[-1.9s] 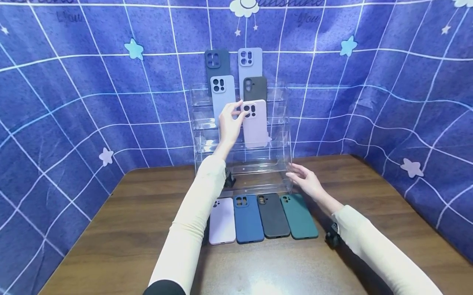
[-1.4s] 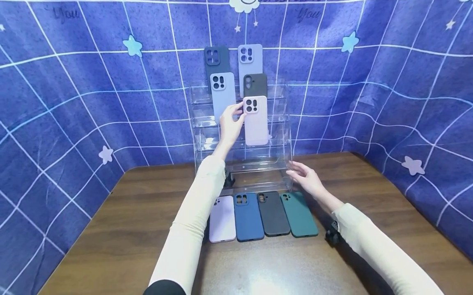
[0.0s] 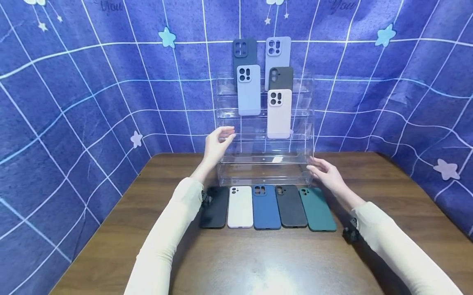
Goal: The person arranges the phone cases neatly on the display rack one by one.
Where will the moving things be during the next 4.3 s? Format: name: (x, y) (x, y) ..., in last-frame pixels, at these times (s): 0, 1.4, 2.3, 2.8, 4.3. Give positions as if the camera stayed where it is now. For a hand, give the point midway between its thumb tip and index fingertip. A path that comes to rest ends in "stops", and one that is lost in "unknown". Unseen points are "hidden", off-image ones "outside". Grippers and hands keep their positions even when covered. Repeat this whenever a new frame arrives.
black phone case: (215, 207) (215, 207) (214, 209) (213, 211) (210, 197)
left hand: (229, 131) (203, 176) (205, 191) (204, 194) (199, 169)

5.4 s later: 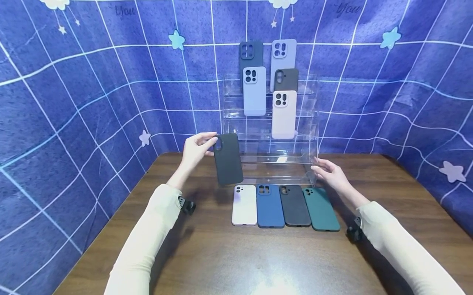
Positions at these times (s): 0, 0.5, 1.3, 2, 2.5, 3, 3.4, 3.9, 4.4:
black phone case: (228, 159) (237, 139) (243, 115) (249, 114) (256, 117) stops
left hand: (211, 137) (218, 118) (225, 97) (233, 97) (237, 101) (236, 107) (233, 119) (230, 136) (229, 152)

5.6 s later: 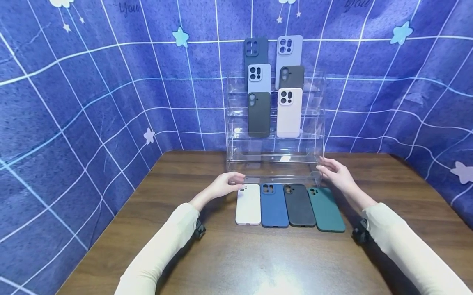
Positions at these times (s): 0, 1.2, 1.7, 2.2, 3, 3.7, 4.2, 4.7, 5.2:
pale lilac phone case: (248, 204) (248, 210) (247, 212) (246, 211) (245, 199) (242, 191) (250, 181) (261, 159) (269, 143)
left hand: (239, 181) (235, 193) (233, 195) (234, 191) (235, 177) (232, 167) (239, 159) (248, 138) (254, 122)

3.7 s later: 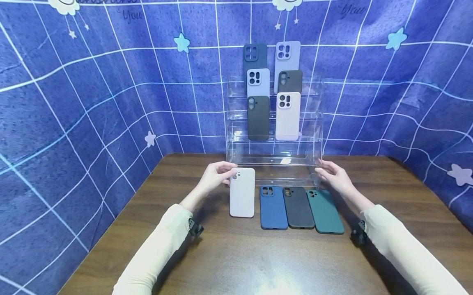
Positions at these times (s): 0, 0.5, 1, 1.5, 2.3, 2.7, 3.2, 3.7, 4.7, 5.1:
pale lilac phone case: (242, 193) (250, 182) (260, 161) (268, 146) (278, 133) (284, 140) stops
left hand: (232, 169) (238, 161) (247, 140) (253, 125) (265, 115) (271, 120) (276, 124) (267, 128) (263, 158) (264, 172)

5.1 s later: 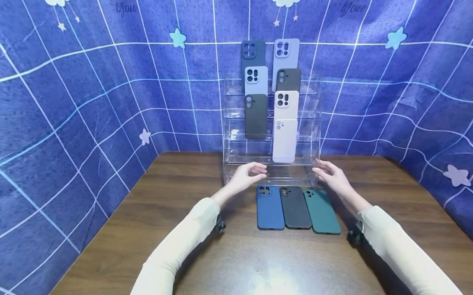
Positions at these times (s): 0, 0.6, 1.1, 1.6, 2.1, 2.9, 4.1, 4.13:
blue phone case: (271, 207) (271, 207) (268, 210) (257, 218) (257, 220) (259, 221) (256, 200) (256, 200)
left hand: (261, 171) (261, 187) (256, 193) (250, 194) (251, 195) (247, 201) (247, 176) (247, 175)

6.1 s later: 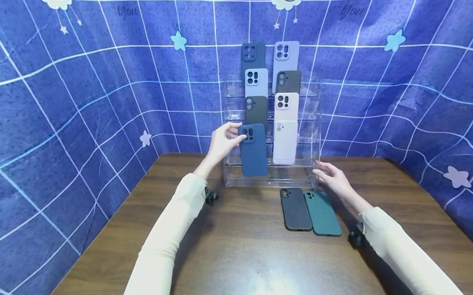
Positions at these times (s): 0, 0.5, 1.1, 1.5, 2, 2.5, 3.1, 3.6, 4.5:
blue phone case: (253, 150) (253, 135) (255, 140) stops
left hand: (239, 130) (237, 117) (243, 121) (240, 124) (226, 127) (217, 140) (221, 153) stops
right hand: (311, 166) (311, 167) (310, 167) (310, 167) (311, 167) (312, 171) (315, 191) (314, 197) (319, 195)

